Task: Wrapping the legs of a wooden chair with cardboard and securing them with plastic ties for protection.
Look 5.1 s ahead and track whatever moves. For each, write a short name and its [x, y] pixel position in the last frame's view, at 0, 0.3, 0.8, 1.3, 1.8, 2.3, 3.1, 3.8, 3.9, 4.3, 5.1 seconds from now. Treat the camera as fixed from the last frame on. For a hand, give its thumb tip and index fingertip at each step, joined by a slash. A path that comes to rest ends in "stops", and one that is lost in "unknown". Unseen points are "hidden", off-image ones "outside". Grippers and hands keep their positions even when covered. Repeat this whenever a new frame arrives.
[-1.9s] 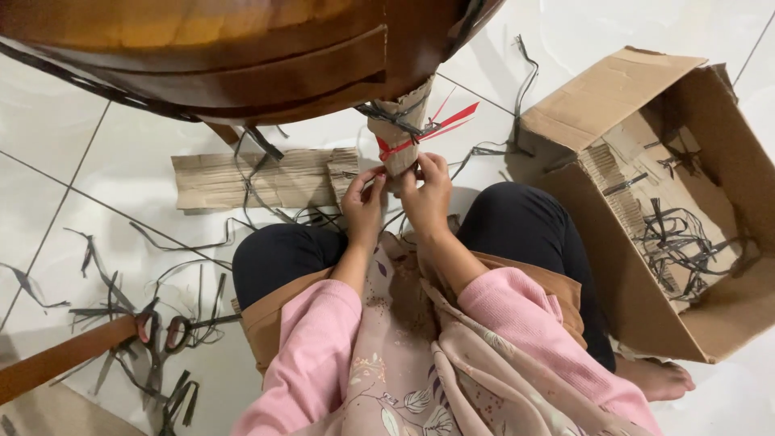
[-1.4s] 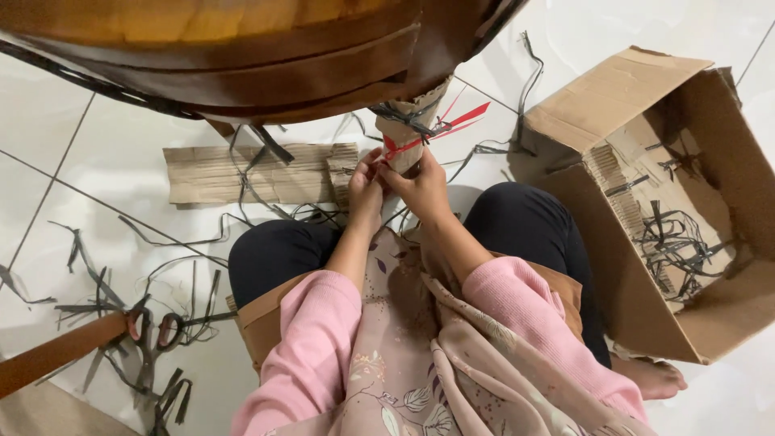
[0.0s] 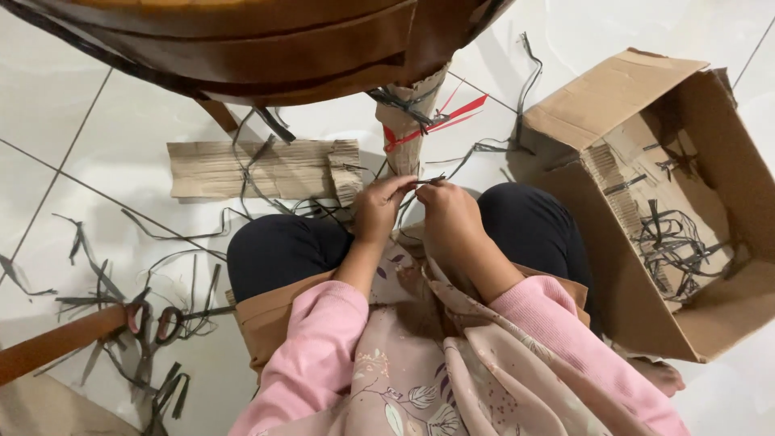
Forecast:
thin black plastic tie: [421, 183] [416, 185] [412, 185] [416, 187] [402, 177] [405, 182] [417, 166] [407, 179] [407, 179] [405, 182] [419, 187]
left hand: [413, 187]/[418, 180] [412, 188]/[423, 179] [408, 184]/[416, 179] [410, 198]/[419, 191] [401, 189]/[408, 196] [392, 179]/[403, 183] [405, 177]/[398, 187] [404, 175]/[405, 178] [404, 177]/[404, 179] [407, 183]/[401, 178] [411, 183]/[405, 179]
right hand: [423, 197]/[418, 199] [415, 197]/[414, 202] [423, 186]/[418, 184] [420, 178]/[421, 176] [403, 184]/[406, 180] [421, 175]/[415, 196] [446, 139]/[436, 150] [418, 179]/[415, 180] [414, 179]/[410, 184] [410, 197]/[407, 201] [441, 197]/[445, 188]

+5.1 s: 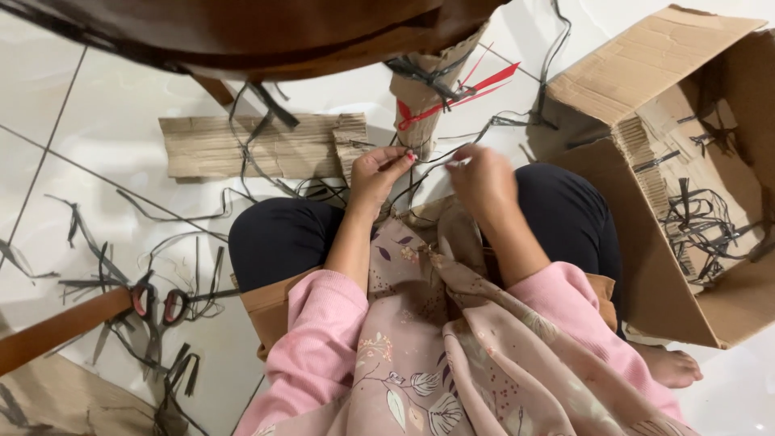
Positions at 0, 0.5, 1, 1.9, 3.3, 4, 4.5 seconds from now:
thin black plastic tie: [426, 161] [414, 156] [419, 151] stops
right hand: [450, 172]/[455, 162] [417, 170]/[420, 156] [421, 160]/[421, 153] [422, 163]/[421, 162] [417, 161]/[421, 155] [421, 157]/[418, 152] [421, 153]/[428, 145]

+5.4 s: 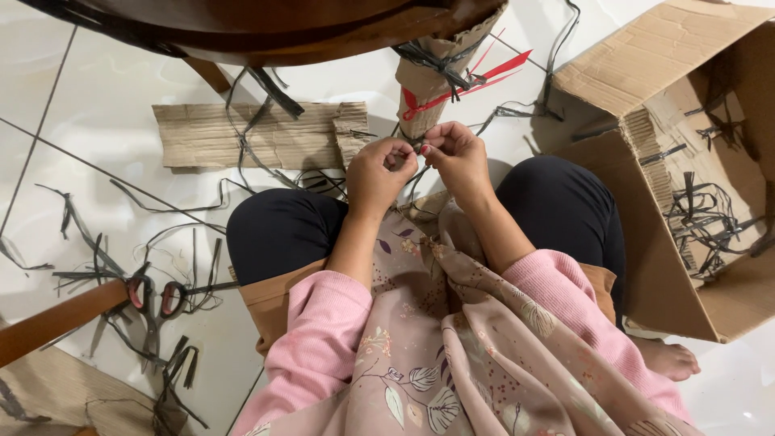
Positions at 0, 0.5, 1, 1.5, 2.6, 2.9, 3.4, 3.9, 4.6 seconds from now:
wooden chair: [285, 29] [285, 29] [285, 29] [285, 29] outside outside outside outside outside
left hand: [412, 157]/[409, 152] [411, 155]/[414, 150] [401, 154]/[398, 153] [394, 147]/[390, 150] [137, 0]/outside outside [339, 108]/[331, 81] [384, 189]/[396, 146] [352, 124]/[332, 111]
right hand: [421, 149]/[427, 135] [422, 148]/[425, 137] [430, 145]/[428, 142] [460, 130]/[454, 128] [415, 72]/[450, 43] [436, 78]/[467, 47] [501, 63]/[534, 21] [541, 96]/[606, 40] [474, 111]/[414, 117]

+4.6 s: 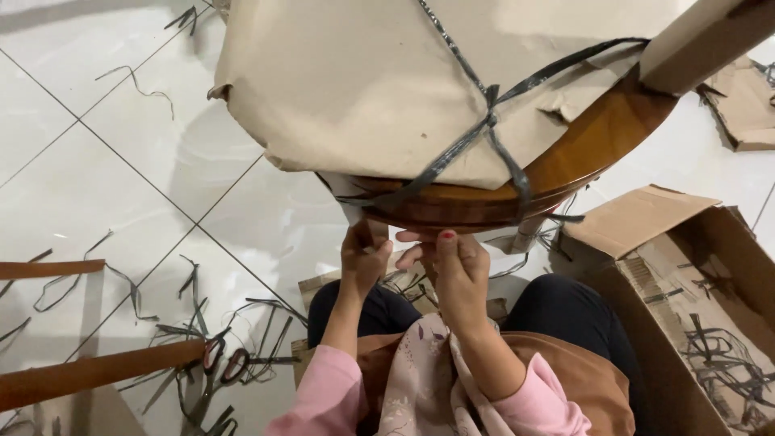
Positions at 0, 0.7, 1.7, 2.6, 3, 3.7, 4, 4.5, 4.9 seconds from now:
wooden chair: [454, 109] [487, 110] [464, 142] [465, 158] stops
corrugated cardboard strip: [394, 288] [394, 288] [380, 280] [429, 253] [448, 265] [480, 250] [469, 265] [465, 254] [468, 232]
left hand: [388, 246]/[375, 237] [487, 247]/[469, 210] [422, 284]/[409, 270] [411, 260]/[401, 259] [431, 268]/[423, 259] [438, 266]/[438, 262] [440, 274]/[442, 264] [429, 271]/[437, 263] [439, 270]/[437, 267]
right hand: [456, 228]/[424, 230] [622, 196]/[581, 189] [452, 239]/[463, 230] [472, 274]/[491, 246] [482, 250]/[462, 227] [497, 239]/[518, 215] [487, 250]/[498, 231] [489, 250]/[504, 248] [510, 230]/[513, 230]

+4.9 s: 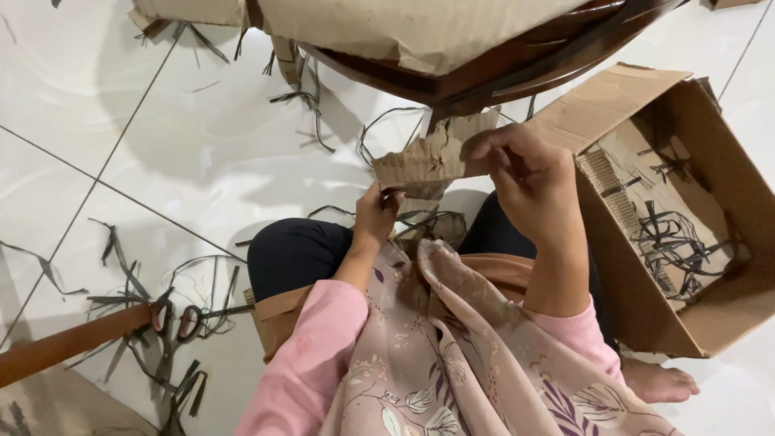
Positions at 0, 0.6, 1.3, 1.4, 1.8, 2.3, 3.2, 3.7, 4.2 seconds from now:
corrugated cardboard strip: [434, 157] [437, 162] [414, 194] [405, 189] [393, 203] [384, 172] [415, 180] [445, 179] [444, 181]
black plastic tie: hidden hidden hidden hidden hidden hidden [529, 132] [507, 169] [518, 172]
left hand: [404, 197]/[402, 193] [413, 222]/[418, 219] [371, 228]/[366, 183] [371, 220]/[371, 203] [386, 252]/[391, 236] [407, 234]/[414, 196] [384, 184]/[350, 168] [392, 179]/[411, 170] [416, 164]/[415, 160]
right hand: [486, 153]/[490, 153] [481, 185]/[479, 149] [440, 273]/[402, 218] [438, 269]/[404, 210] [447, 258]/[413, 197] [425, 256]/[418, 201] [521, 144]/[515, 164] [502, 206]/[507, 178] [466, 171]/[479, 165]

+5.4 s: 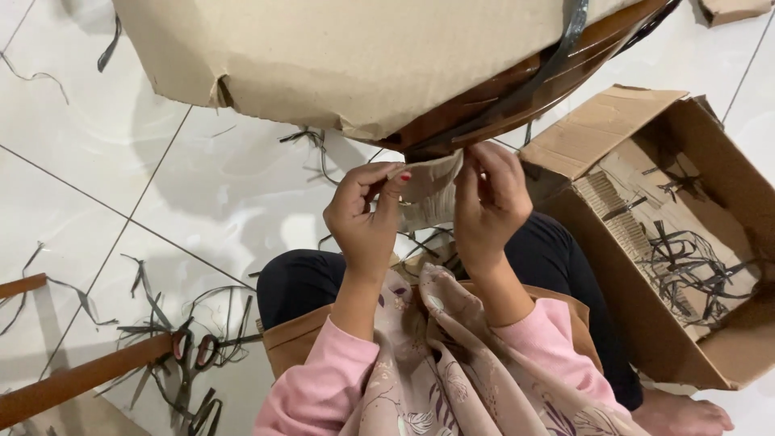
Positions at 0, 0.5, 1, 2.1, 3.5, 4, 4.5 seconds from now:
black plastic tie: [482, 177] [455, 169] [443, 159] [408, 166] [457, 180] [453, 178] [437, 175]
left hand: [405, 169]/[393, 169] [395, 171]/[398, 156] [402, 148]/[384, 144] [413, 178]/[416, 181] [453, 175]/[442, 179] [454, 179]/[436, 180] [438, 192]/[428, 190]
right hand: [478, 153]/[476, 139] [398, 174]/[428, 155] [386, 165]/[416, 142] [401, 165]/[432, 156] [467, 218]/[452, 215] [457, 193]/[461, 190] [443, 176]/[455, 175]

